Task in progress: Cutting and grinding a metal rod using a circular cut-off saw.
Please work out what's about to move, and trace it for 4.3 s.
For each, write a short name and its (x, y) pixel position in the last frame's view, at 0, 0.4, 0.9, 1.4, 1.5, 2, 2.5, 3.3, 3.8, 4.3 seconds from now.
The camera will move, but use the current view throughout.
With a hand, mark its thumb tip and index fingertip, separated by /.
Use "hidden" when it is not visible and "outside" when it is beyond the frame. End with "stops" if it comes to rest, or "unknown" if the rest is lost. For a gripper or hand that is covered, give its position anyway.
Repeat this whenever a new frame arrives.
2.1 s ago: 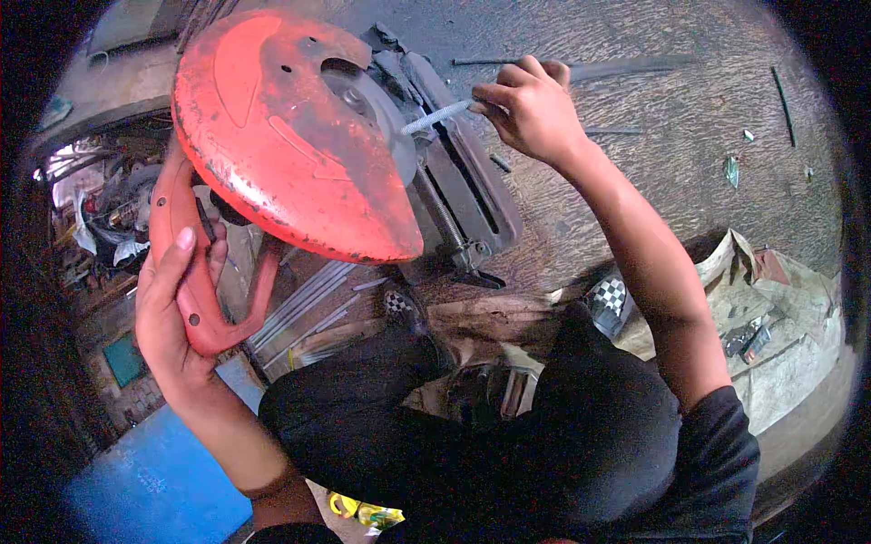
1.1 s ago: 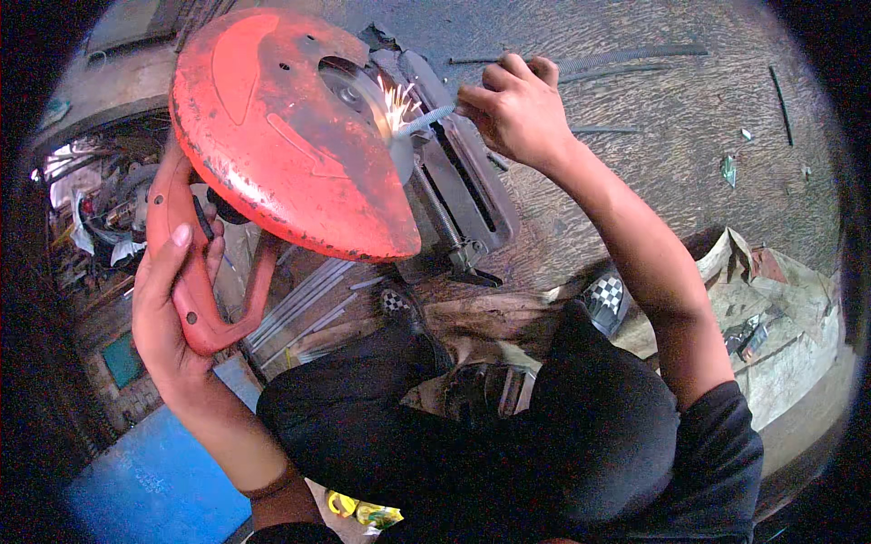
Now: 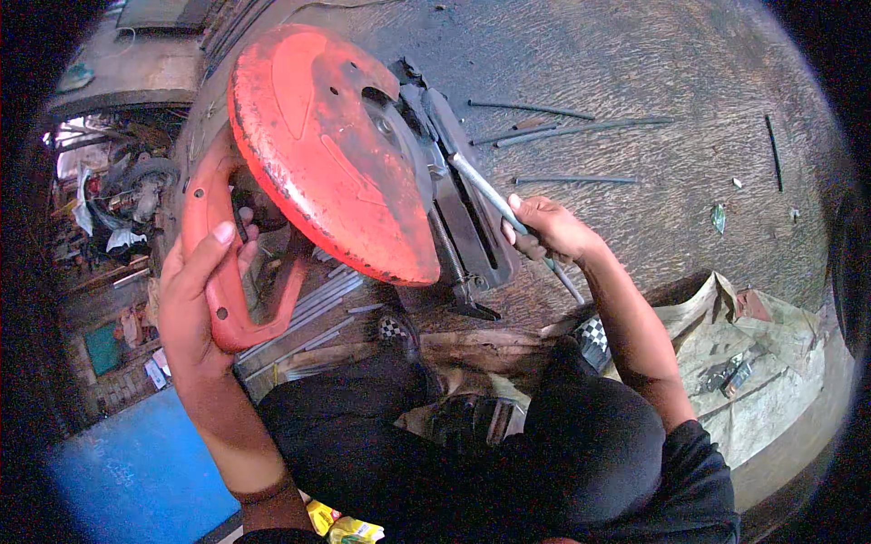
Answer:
threaded metal rod: (520, 226) (511, 216) (530, 214) (533, 212) (532, 216) (502, 237) (496, 234) (505, 246) (497, 234) (532, 202)
right hand: (510, 199)/(511, 242) (495, 199)/(512, 228) (487, 199)/(508, 216) (486, 201)/(500, 205) (489, 204)/(502, 211) (487, 227)/(485, 221) (484, 232)/(478, 207) (481, 229)/(466, 214) (483, 231)/(471, 199) (494, 199)/(496, 186)

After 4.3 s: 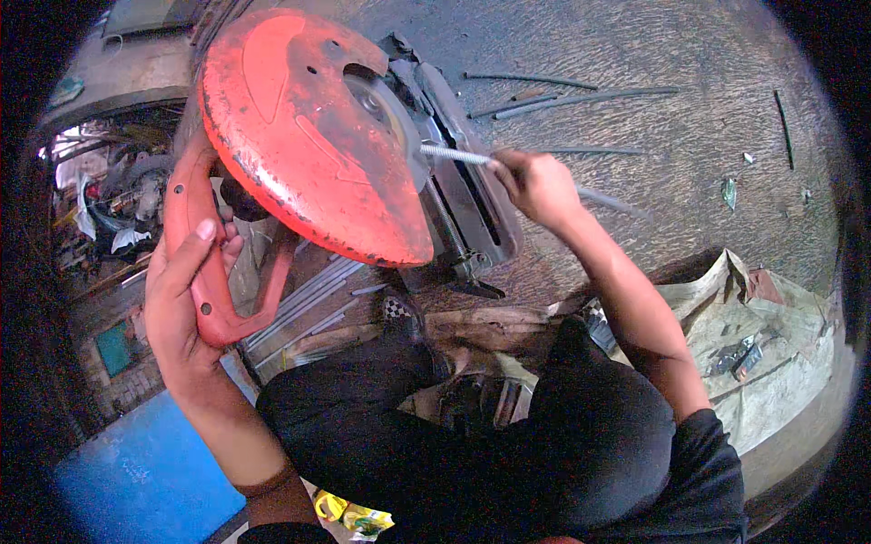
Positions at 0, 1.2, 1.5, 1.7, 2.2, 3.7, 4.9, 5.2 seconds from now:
threaded metal rod: (533, 174) (548, 106) (556, 107) (542, 93) (542, 93) (545, 164) (541, 142) (551, 132)
right hand: (493, 173)/(495, 159) (489, 136)/(481, 125) (502, 128)/(499, 119) (490, 119)/(485, 111) (484, 124)/(474, 114) (551, 145)/(532, 185) (484, 145)/(498, 144) (494, 145)/(502, 139)

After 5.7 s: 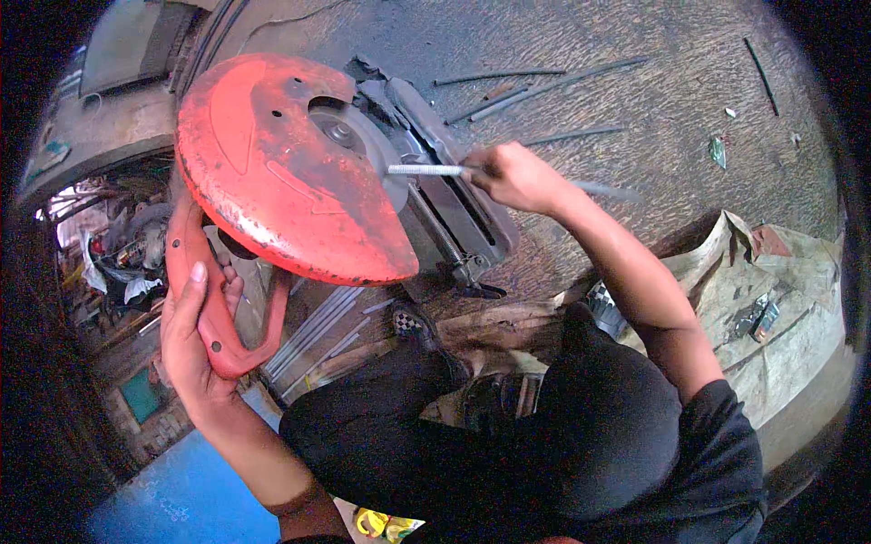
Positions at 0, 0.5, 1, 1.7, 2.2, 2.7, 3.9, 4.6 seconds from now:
threaded metal rod: (512, 175) (485, 211) (480, 208) (518, 170) (522, 137) (517, 105) (527, 188) (606, 108)
right hand: (467, 175)/(468, 167) (462, 207)/(458, 191) (468, 212)/(448, 180) (468, 167)/(472, 166) (473, 155)/(469, 145) (468, 139)/(466, 130) (539, 174)/(506, 205) (654, 112)/(669, 106)

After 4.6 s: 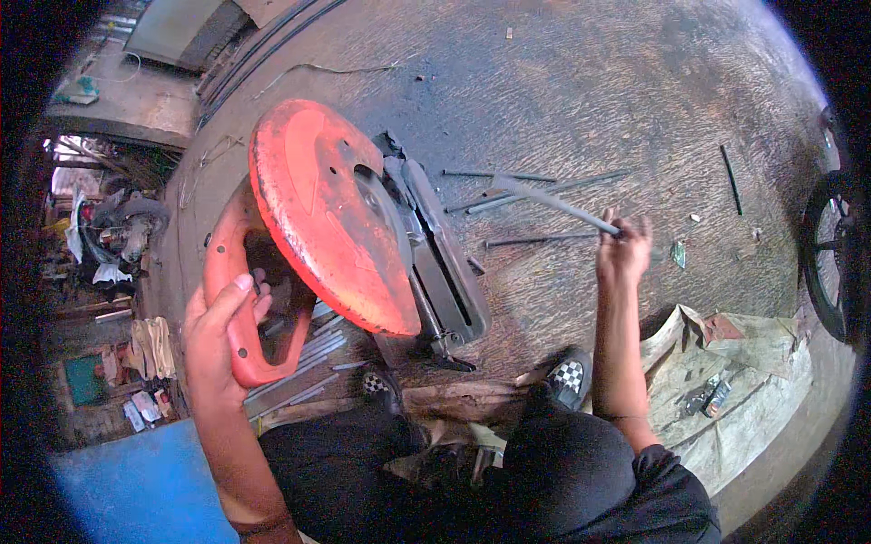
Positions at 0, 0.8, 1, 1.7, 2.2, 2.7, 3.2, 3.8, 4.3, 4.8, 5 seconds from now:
threaded metal rod: (585, 216) (555, 201) (493, 251) (541, 281) (537, 439) (211, 500) (248, 418) (253, 404) (253, 411) (230, 438) (226, 463)
small metal hex nut: hidden hidden hidden hidden (390, 325) (180, 416) (148, 451) (150, 439) (147, 474) stops
left hand: (243, 277)/(244, 258) (243, 277)/(244, 260) (241, 273)/(245, 257) (400, 347)/(393, 323) (387, 328)/(383, 319) (185, 425)/(186, 415) (152, 459)/(151, 448) (147, 442)/(150, 433) (151, 482)/(141, 462) (154, 485)/(141, 465) (156, 488)/(141, 469)
right hand: (625, 221)/(639, 216) (539, 219)/(541, 215) (488, 250)/(488, 263) (538, 296)/(524, 287) (591, 453)/(574, 389) unknown

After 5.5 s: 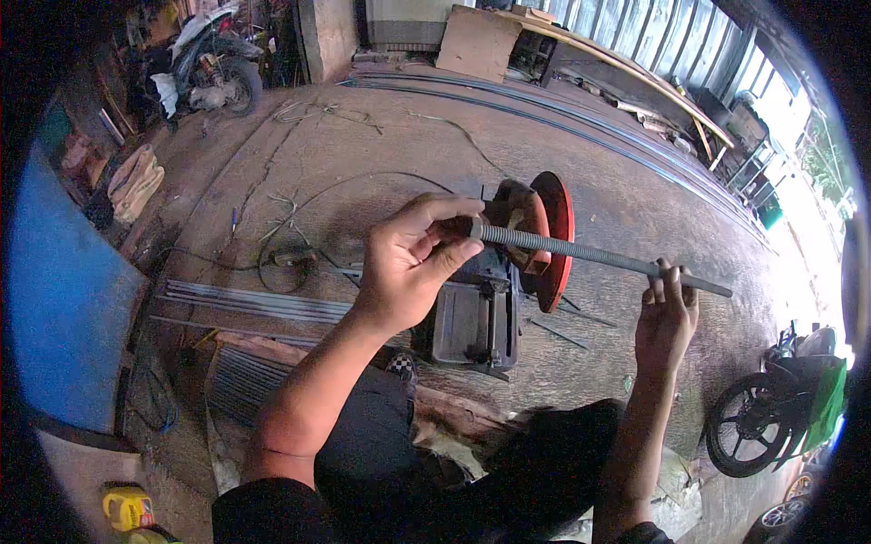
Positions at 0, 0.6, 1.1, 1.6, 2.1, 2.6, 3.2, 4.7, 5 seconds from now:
threaded metal rod: (603, 257) (601, 262) (604, 259) (598, 234) (593, 224) (598, 229) (598, 228) (581, 221) (584, 242)
small metal hex nut: (476, 228) (493, 248) (497, 251) (487, 220) (496, 206) (497, 212) (486, 207) (470, 203) (481, 209)
left hand: (477, 248)/(476, 205) (485, 264)/(479, 199) (491, 272)/(484, 202) (487, 245)/(475, 175) (496, 232)/(480, 160) (499, 237)/(484, 159) (498, 237)/(488, 193) (480, 210)/(435, 156) (484, 224)/(442, 167)
right hand: (675, 273)/(681, 259) (656, 268)/(653, 256) (654, 265)/(653, 244) (656, 243)/(652, 231) (645, 234)/(643, 227) (645, 241)/(648, 223) (642, 239)/(649, 223) (645, 236)/(635, 216) (663, 239)/(648, 224)

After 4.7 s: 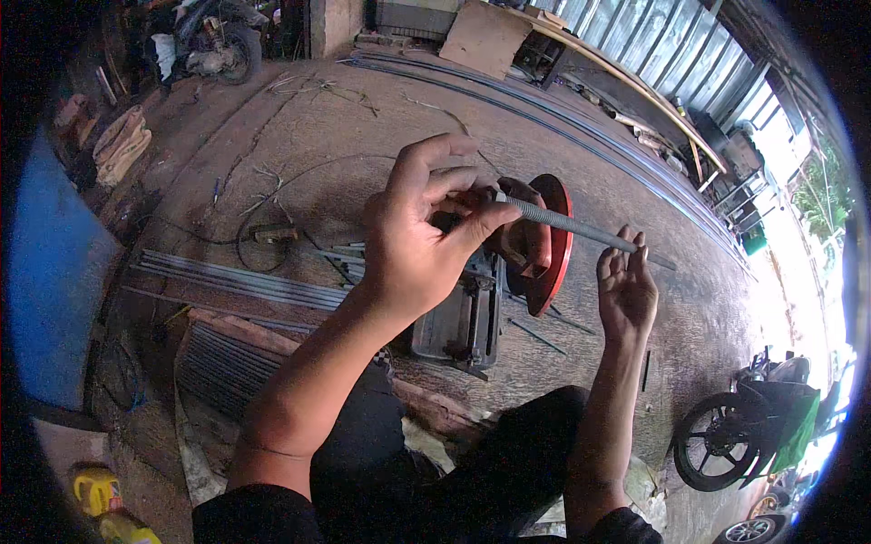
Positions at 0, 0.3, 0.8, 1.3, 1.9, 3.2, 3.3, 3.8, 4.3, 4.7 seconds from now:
threaded metal rod: (585, 230) (585, 250) (582, 245) (582, 232) (590, 233) (599, 230) (603, 233) (585, 231) (648, 269) (497, 259)
small metal hex nut: (498, 200) (509, 208) (509, 207) (507, 207) (501, 207) (492, 208) (492, 205) (456, 201) (425, 174) (408, 158)
left hand: (507, 209)/(466, 143) (507, 224)/(475, 157) (513, 223)/(481, 175) (510, 229)/(473, 180) (507, 227)/(471, 186) (501, 207)/(480, 186) (496, 199)/(483, 194) (461, 200)/(461, 208) (416, 174)/(424, 176) (380, 161)/(403, 155)
right hand: (648, 253)/(639, 231) (665, 258)/(650, 240) (652, 255)/(626, 245) (637, 254)/(627, 238) (651, 256)/(641, 242) (673, 256)/(660, 233) (664, 255)/(661, 237) (654, 254)/(651, 241) (671, 264)/(683, 238) (522, 307)/(522, 255)

